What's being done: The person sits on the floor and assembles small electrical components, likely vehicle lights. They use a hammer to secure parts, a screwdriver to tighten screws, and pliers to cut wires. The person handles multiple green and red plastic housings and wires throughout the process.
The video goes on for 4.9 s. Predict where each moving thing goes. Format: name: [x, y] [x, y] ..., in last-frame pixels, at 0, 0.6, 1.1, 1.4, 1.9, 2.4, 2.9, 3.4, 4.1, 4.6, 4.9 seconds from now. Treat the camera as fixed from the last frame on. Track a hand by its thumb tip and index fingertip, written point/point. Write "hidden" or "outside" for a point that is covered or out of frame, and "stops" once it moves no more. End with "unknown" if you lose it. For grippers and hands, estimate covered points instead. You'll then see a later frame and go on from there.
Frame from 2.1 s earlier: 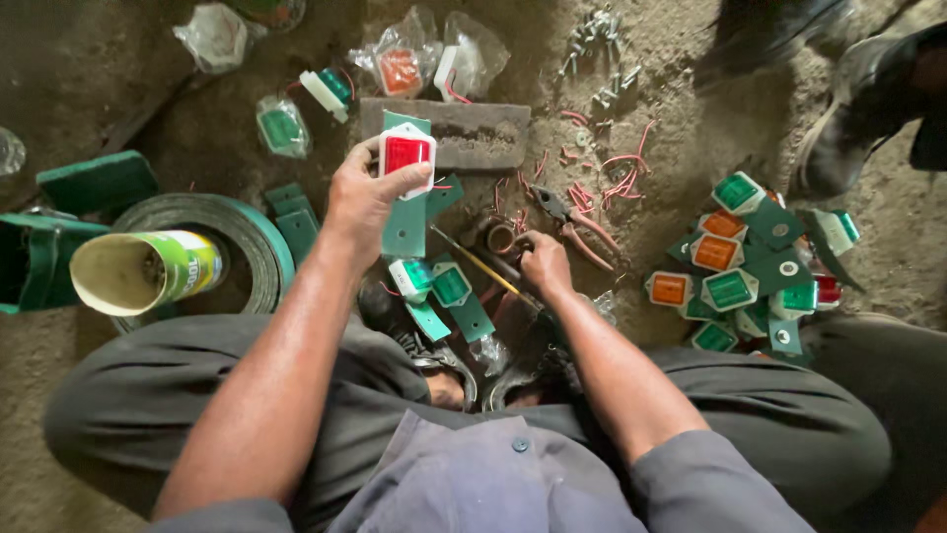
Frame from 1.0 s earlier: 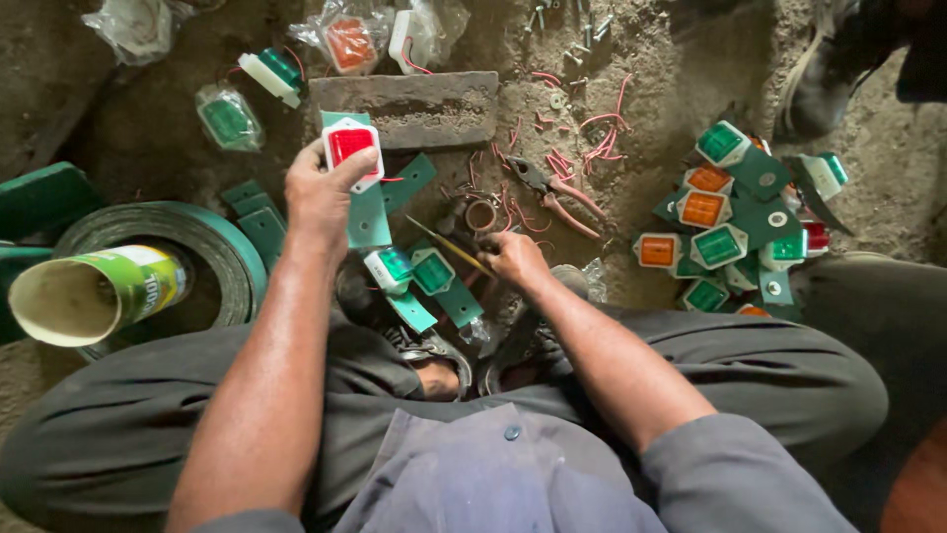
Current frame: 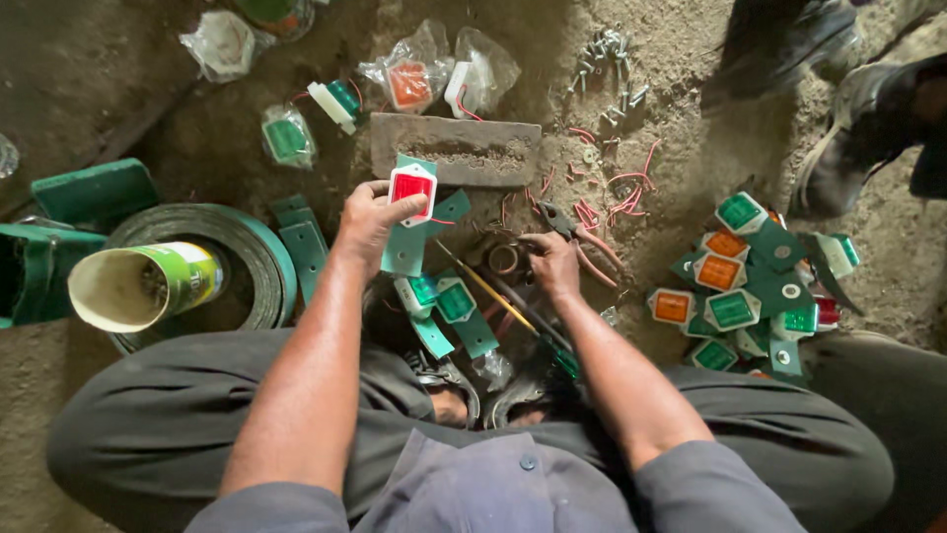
red light on green mounting strip: [410, 209] [407, 214] [415, 209] [427, 210] [431, 212] [431, 212] [430, 209] [433, 209] [424, 207] stops
small hammer with dark handle: [519, 305] [519, 305] [519, 305] [519, 305] [519, 305] [519, 305] [519, 305] [519, 305] [507, 293] stops
left hand: [419, 204]/[400, 187] [421, 206]/[400, 188] [425, 197]/[399, 182] [436, 204]/[411, 185] [444, 206]/[413, 186] [446, 206]/[413, 185] [451, 211]/[412, 185] [451, 209]/[417, 183] [442, 202]/[414, 181] stops
right hand: [526, 259]/[523, 243] [527, 194]/[527, 183] [476, 174]/[476, 170] [467, 170]/[461, 157] [453, 170]/[451, 162] [449, 167]/[446, 162] [440, 171]/[439, 162] [446, 165]/[446, 156] [507, 295]/[525, 294] stops

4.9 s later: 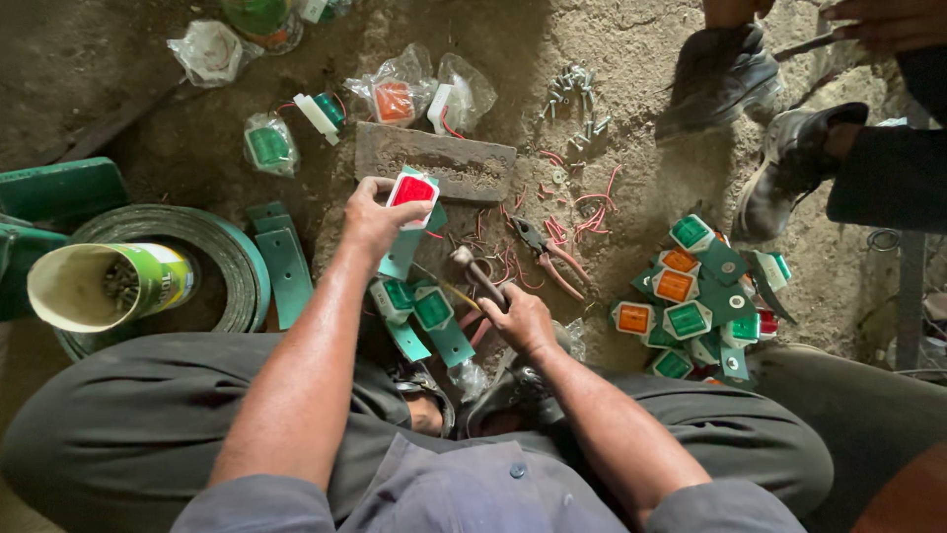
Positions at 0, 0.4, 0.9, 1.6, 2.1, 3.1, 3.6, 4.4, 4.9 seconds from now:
red light on green mounting strip: [408, 212] [416, 210] [417, 213] [416, 210] [416, 210] [421, 209] [422, 209] [406, 203] [454, 211]
small hammer with dark handle: [490, 292] [480, 181] [442, 152] [488, 175] [477, 165] [471, 193] [454, 194] [484, 316] [503, 330]
left hand: [428, 208]/[401, 188] [432, 211]/[404, 188] [435, 213]/[402, 187] [435, 210]/[403, 189] [437, 210]/[404, 187] [439, 210]/[406, 190] [439, 208]/[405, 189] [404, 183]/[399, 165] [437, 199]/[443, 183]
right hand: [485, 301]/[501, 303] [472, 210]/[473, 188] [440, 184]/[434, 171] [489, 195]/[494, 156] [488, 213]/[492, 165] [479, 217]/[481, 172] [475, 222]/[468, 176] [482, 326]/[490, 313] [489, 246]/[493, 224]

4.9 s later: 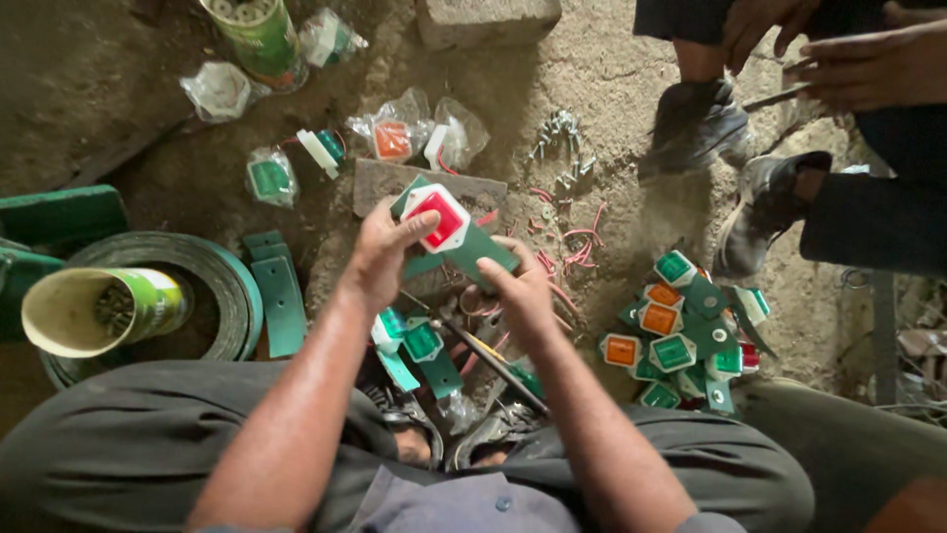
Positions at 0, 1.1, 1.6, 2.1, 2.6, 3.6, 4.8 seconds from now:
red light on green mounting strip: [451, 232] [470, 181] [428, 216] [427, 215] [422, 216] [422, 210] [418, 208]
small hammer with dark handle: [490, 361] [490, 361] [490, 361] [490, 361] [490, 361] [495, 347] [455, 204]
left hand: [436, 219]/[441, 206] [449, 219]/[448, 191] [424, 238]/[417, 226] [424, 237]/[416, 221] [421, 237]/[407, 224] [421, 227]/[408, 223] [423, 227]/[409, 226]
right hand: [485, 265]/[487, 245] [488, 266]/[485, 265] [508, 291]/[497, 272] [494, 276]/[500, 274] [442, 209]/[437, 205] [468, 314]/[481, 303] [478, 231]/[482, 199]

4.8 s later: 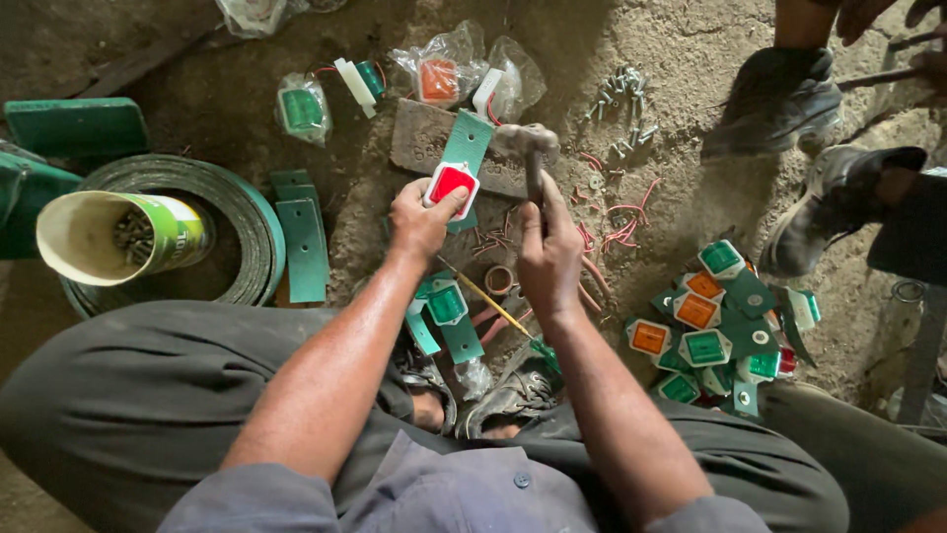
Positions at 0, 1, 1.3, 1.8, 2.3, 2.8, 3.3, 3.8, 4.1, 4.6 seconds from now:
red light on green mounting strip: [459, 169] [459, 172] [459, 173] [457, 176] [464, 173] [542, 226] [621, 246] [630, 269] [634, 265] [631, 256]
small hammer with dark handle: [534, 185] [494, 190] [521, 169] [509, 195] [522, 308] [500, 310] stops
screwdriver with yellow shaft and green handle: [505, 314] [505, 314] [505, 314] [505, 314] [505, 314] [505, 314] [505, 314] [477, 308] [476, 304] [517, 304]
left hand: [462, 192]/[445, 187] [463, 191]/[448, 187] [463, 192]/[449, 187] [460, 193]/[448, 189] [462, 194]/[456, 187] [531, 260]/[519, 234] [542, 302]/[526, 283] [533, 353]/[536, 347] [526, 354]/[524, 349] [524, 326]/[531, 305]
right hand: [529, 209]/[539, 173] [496, 209]/[499, 165] [516, 188]/[518, 143] [502, 213]/[507, 175] [513, 306]/[514, 284] [556, 241]/[548, 220] [608, 247]/[605, 233] [621, 264]/[620, 247] [621, 265]/[624, 249] [619, 247]/[618, 241]

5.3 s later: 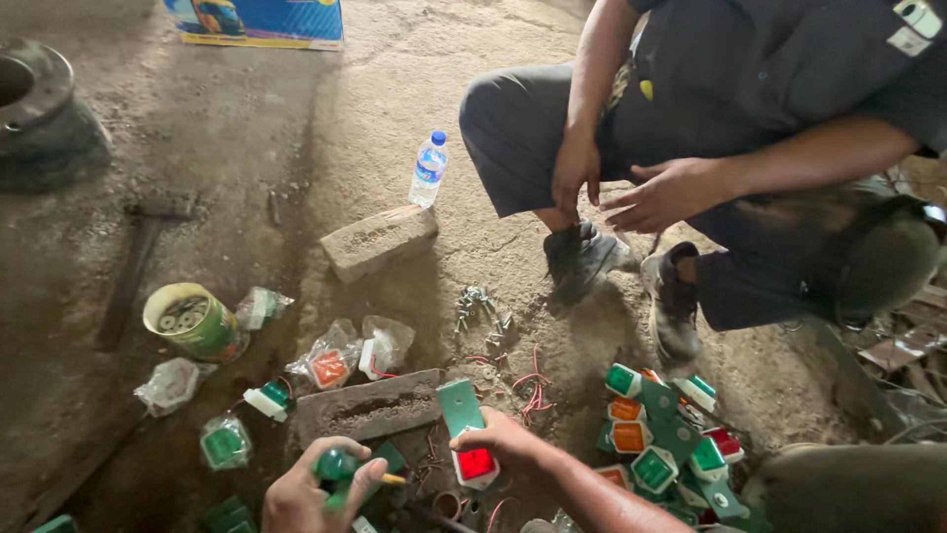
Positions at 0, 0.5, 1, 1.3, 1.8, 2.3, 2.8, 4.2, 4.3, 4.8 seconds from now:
red light on green mounting strip: [468, 438] [501, 395] [585, 352] [573, 360] [575, 368] [545, 391] [481, 415] [330, 378] [334, 375] [315, 367]
screwdriver with yellow shaft and green handle: [363, 474] [322, 460] hidden hidden hidden [327, 392] [413, 446] [402, 462] [405, 445] [487, 445]
left hand: [379, 465]/[358, 457] [329, 481]/[307, 442] [277, 241]/[245, 214] [278, 182]/[248, 157] [283, 207]/[259, 184] [370, 391]/[359, 370] [457, 440]/[439, 412] [333, 398]/[346, 379] [332, 395]/[353, 378] [332, 393]/[319, 374]
right hand: [456, 444]/[456, 431] [491, 394]/[486, 377] [578, 342]/[571, 347] [567, 351]/[559, 354] [566, 362]/[560, 364] [533, 388]/[533, 378] [478, 427]/[466, 388] [415, 513]/[389, 482] [399, 458]/[368, 459] [500, 432]/[486, 440]

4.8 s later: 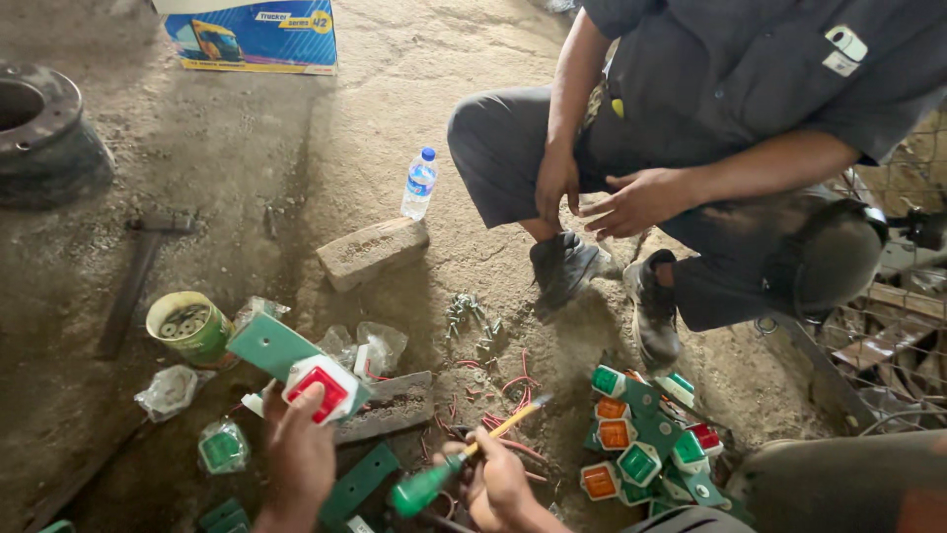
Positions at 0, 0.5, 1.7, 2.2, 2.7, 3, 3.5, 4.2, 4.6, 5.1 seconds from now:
red light on green mounting strip: [300, 372] [324, 394] [354, 394] [363, 396] [358, 392] [367, 396] [360, 393] [371, 393] stops
screwdriver with yellow shaft and green handle: [472, 450] [462, 509] [453, 476] [460, 470] [458, 474] [458, 472] [454, 466] [464, 461] [462, 474] [463, 473]
left hand: [317, 396]/[305, 378] [347, 411]/[318, 383] [371, 420]/[340, 390] [373, 426]/[348, 386] [373, 421]/[344, 390] [372, 430]/[345, 396] [376, 419]/[345, 399] [367, 418]/[359, 398] [368, 415]/[360, 400] [380, 427]/[363, 398]
right hand: [485, 436]/[470, 444] outside/[466, 522] [499, 531]/[492, 495] [513, 522]/[494, 481] [507, 527]/[496, 490] [513, 522]/[497, 482] [495, 502]/[493, 474] [510, 495]/[518, 481] [500, 510]/[512, 504] [499, 503]/[513, 506]

